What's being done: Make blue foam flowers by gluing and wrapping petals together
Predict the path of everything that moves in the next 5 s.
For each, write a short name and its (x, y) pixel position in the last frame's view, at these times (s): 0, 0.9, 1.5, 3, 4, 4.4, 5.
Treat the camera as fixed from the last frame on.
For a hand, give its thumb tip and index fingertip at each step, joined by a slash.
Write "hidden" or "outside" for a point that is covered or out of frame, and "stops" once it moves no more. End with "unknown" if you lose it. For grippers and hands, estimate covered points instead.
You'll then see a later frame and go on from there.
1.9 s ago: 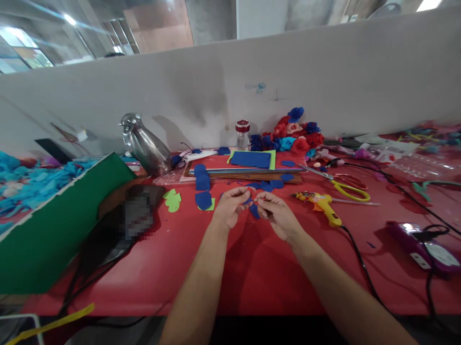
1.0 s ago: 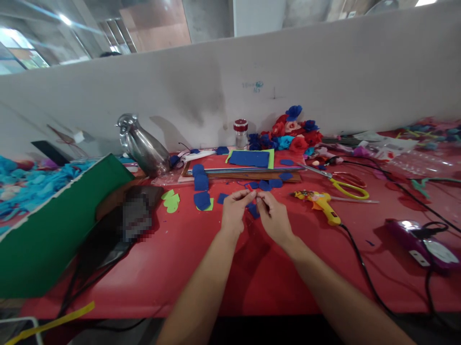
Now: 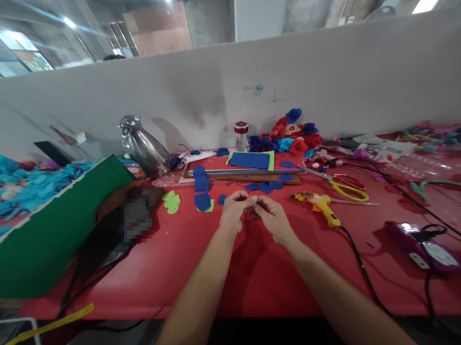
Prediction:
left hand: (261, 196)/(250, 200) (258, 193)/(255, 194) (257, 195)/(253, 194) (246, 189)/(249, 192) (248, 192)/(247, 197) (245, 190)/(244, 198) (249, 186)/(253, 193)
right hand: (252, 203)/(251, 207) (252, 202)/(254, 206) (252, 202)/(252, 207) (257, 200)/(257, 202) (259, 197)/(260, 200) (257, 199)/(258, 202) (255, 200)/(256, 203)

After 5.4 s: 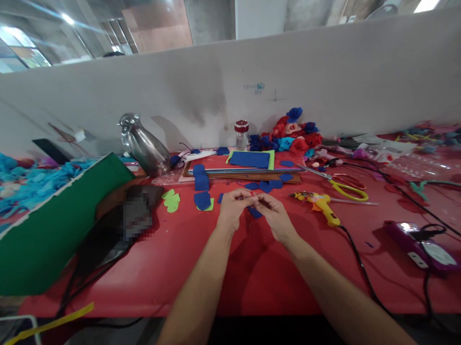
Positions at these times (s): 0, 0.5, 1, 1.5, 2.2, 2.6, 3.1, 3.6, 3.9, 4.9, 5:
left hand: (259, 197)/(252, 200) (258, 197)/(254, 197) (259, 197)/(253, 196) (260, 197)/(256, 193) (249, 186)/(250, 189) (256, 192)/(253, 188) (252, 189)/(250, 195) (256, 194)/(255, 190) (259, 197)/(260, 197) (254, 190)/(252, 188) (256, 191)/(252, 186)

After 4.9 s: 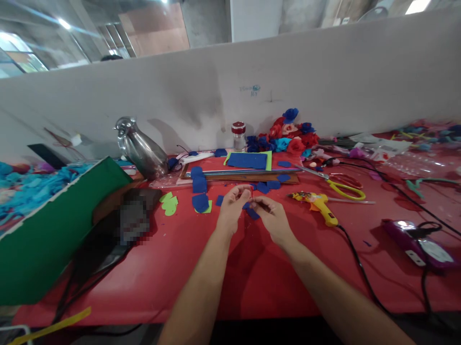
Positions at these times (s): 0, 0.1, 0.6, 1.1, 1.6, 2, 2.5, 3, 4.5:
thin red wire stem: (251, 195) (253, 193) (254, 198) (252, 195) (251, 196) (255, 198) (256, 196) (252, 198) (227, 197)
left hand: (252, 191)/(250, 189) (253, 192)/(250, 188) (257, 198)/(253, 197) (254, 196)/(253, 199) (249, 197)/(252, 197) (253, 197)/(255, 200) (253, 197)/(253, 198) (252, 197)/(255, 198) (227, 194)/(226, 194)
right hand: (251, 204)/(248, 205) (252, 204)/(249, 203) (252, 203)/(250, 204) (255, 199)/(254, 198) (254, 199)/(253, 200) (260, 199)/(259, 203) (266, 192)/(265, 204) (257, 197)/(259, 201) (276, 208)/(277, 205)

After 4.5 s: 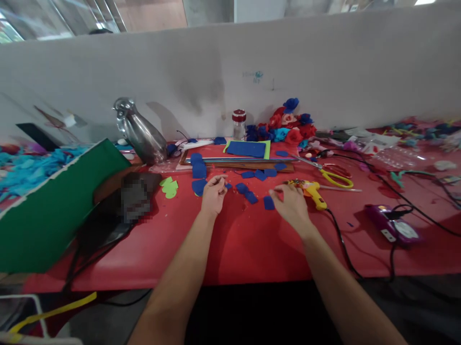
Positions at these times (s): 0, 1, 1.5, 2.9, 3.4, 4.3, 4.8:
thin red wire stem: (226, 181) (240, 189) (244, 191) (252, 203) (252, 203) (249, 201) (240, 189)
blue foam petal: (269, 203) (244, 191) (248, 198) (256, 210) (256, 209) (254, 206) (246, 194)
yellow hot glue gun: (312, 191) (312, 191) (308, 188) (288, 210) (286, 210) (294, 198) (294, 190)
left hand: (226, 179)/(225, 178) (245, 188)/(241, 188) (251, 193)/(245, 194) (254, 207)/(258, 205) (253, 211)/(258, 206) (252, 209)/(253, 204) (244, 192)/(247, 187)
right hand: (271, 193)/(272, 191) (243, 194)/(245, 193) (306, 194)/(313, 193) (282, 218)/(292, 234) (280, 218)/(295, 235) (287, 200)/(292, 213) (283, 188)/(283, 186)

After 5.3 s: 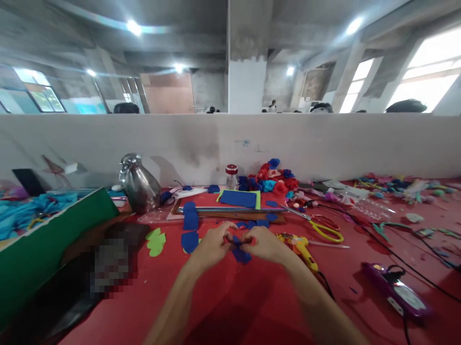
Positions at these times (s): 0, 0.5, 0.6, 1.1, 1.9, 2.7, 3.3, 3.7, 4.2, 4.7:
thin red wire stem: (232, 241) (228, 240) (227, 240) (193, 224) (243, 233) stops
blue foam petal: (238, 242) (233, 240) (232, 240) (217, 155) (244, 227) (242, 230) stops
left hand: (231, 245)/(237, 232) (229, 246)/(234, 224) (228, 245)/(233, 223) (196, 218)/(204, 218) (243, 239)/(238, 228) (242, 237)/(239, 236) stops
right hand: (243, 247)/(243, 256) (237, 243)/(235, 247) (235, 243)/(234, 248) (221, 156)/(222, 160) (249, 225)/(252, 227) (247, 227)/(250, 229) (247, 228)/(250, 229) (246, 228)/(250, 230) (246, 229)/(250, 230) (244, 229)/(246, 228)

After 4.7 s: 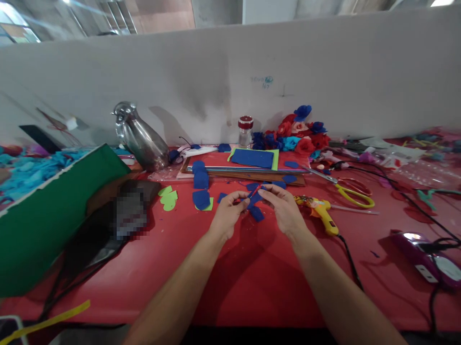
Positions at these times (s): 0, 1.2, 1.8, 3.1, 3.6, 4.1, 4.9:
thin red wire stem: (253, 195) (246, 217) (248, 213) (252, 204) (250, 206) (246, 215) (252, 205)
left hand: (254, 200)/(250, 198) (257, 204)/(256, 204) (254, 202)/(254, 205) (254, 204)/(255, 209) stops
right hand: (258, 191)/(260, 190) (258, 195)/(259, 193) (258, 195)/(260, 198) (257, 199)/(260, 202) stops

